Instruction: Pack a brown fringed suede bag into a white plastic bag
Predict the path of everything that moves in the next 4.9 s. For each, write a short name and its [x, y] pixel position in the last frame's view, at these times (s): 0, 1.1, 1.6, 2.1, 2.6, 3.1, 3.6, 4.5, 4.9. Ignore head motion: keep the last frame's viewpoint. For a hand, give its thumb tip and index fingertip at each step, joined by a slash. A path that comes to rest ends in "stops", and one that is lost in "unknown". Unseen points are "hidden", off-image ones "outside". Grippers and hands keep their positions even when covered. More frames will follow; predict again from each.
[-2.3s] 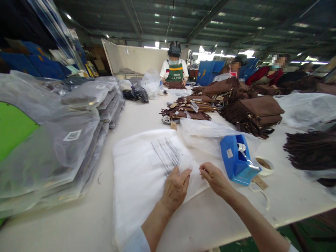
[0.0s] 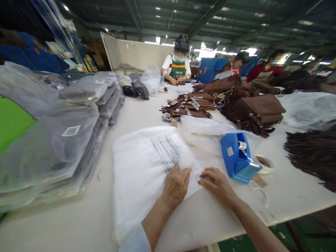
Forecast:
left hand: [186, 174]/[190, 170] [188, 174]/[189, 173] [188, 174]/[189, 174] [187, 176]/[187, 178] stops
right hand: [199, 181]/[200, 179] [196, 165]/[201, 169] [193, 171]/[191, 166] [195, 173]/[196, 173] [198, 171]/[200, 171] [192, 164]/[194, 163] [190, 173]/[187, 169] [191, 164]/[191, 163] [189, 160]/[188, 159]

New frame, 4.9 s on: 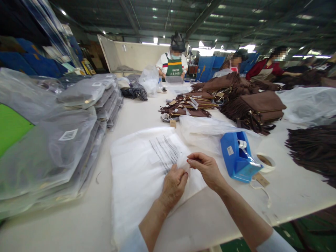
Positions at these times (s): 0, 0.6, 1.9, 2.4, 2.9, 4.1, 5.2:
left hand: [185, 174]/[187, 180] [185, 173]/[186, 180] [185, 174]/[186, 176] [183, 177]/[191, 174] stops
right hand: [188, 160]/[188, 159] [200, 170]/[195, 173] [195, 164]/[194, 161] [197, 180]/[197, 175] [196, 170]/[199, 173] [197, 173]/[199, 177] [194, 185]/[196, 171]

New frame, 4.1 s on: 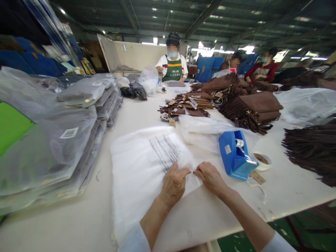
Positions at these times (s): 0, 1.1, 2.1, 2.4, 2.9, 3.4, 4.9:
left hand: [182, 175]/[190, 171] [181, 175]/[191, 172] [182, 174]/[190, 172] [191, 178]/[190, 171] [185, 175]/[194, 170] [188, 177]/[192, 170] [181, 174]/[193, 163]
right hand: [196, 171]/[197, 174] [192, 182]/[194, 169] [206, 174]/[192, 168] [195, 165]/[192, 167] [196, 179]/[195, 171] [192, 169]/[194, 173] [194, 173]/[195, 177]

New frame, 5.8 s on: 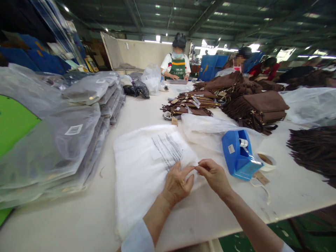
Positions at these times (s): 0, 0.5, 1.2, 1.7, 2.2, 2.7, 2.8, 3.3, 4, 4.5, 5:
stack of white plastic bags with black print: [152, 170] [153, 169] [152, 168] [151, 167] [152, 168] [152, 167] [151, 166] [151, 163] [153, 161] stops
left hand: [192, 175]/[195, 167] [185, 172]/[197, 164] [193, 176]/[194, 169] [186, 172]/[190, 168] [187, 172]/[192, 169] [187, 172]/[192, 168] [187, 171]/[192, 168] [188, 173]/[191, 169] [187, 170]/[190, 166] [186, 172]/[190, 168] [191, 178]/[190, 167]
right hand: [196, 164]/[198, 170] [202, 180]/[199, 171] [200, 166]/[199, 171] [259, 173]/[258, 169] unknown

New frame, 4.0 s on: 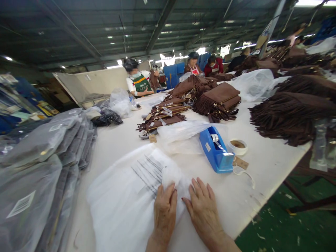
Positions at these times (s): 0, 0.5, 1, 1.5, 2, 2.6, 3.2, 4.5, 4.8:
left hand: [173, 192]/[175, 185] [173, 194]/[176, 186] [180, 198]/[176, 186] [173, 194]/[177, 185] [172, 194]/[176, 185] [179, 196]/[177, 186] [173, 194]/[176, 185] stops
right hand: [187, 195]/[188, 187] [186, 196]/[178, 189] [188, 193]/[185, 182] [191, 193]/[190, 183] [188, 192]/[184, 193] [187, 190]/[183, 181] [190, 193]/[186, 193] [189, 192]/[185, 195] [187, 188]/[185, 190]

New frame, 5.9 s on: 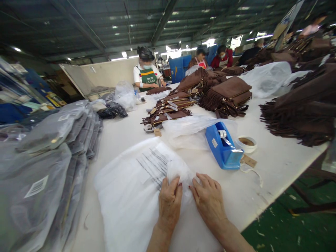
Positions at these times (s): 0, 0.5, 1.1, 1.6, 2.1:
right hand: [194, 186]/[192, 182] [191, 180]/[186, 178] [195, 185]/[192, 180] [190, 178]/[188, 177] [195, 185]/[193, 180]

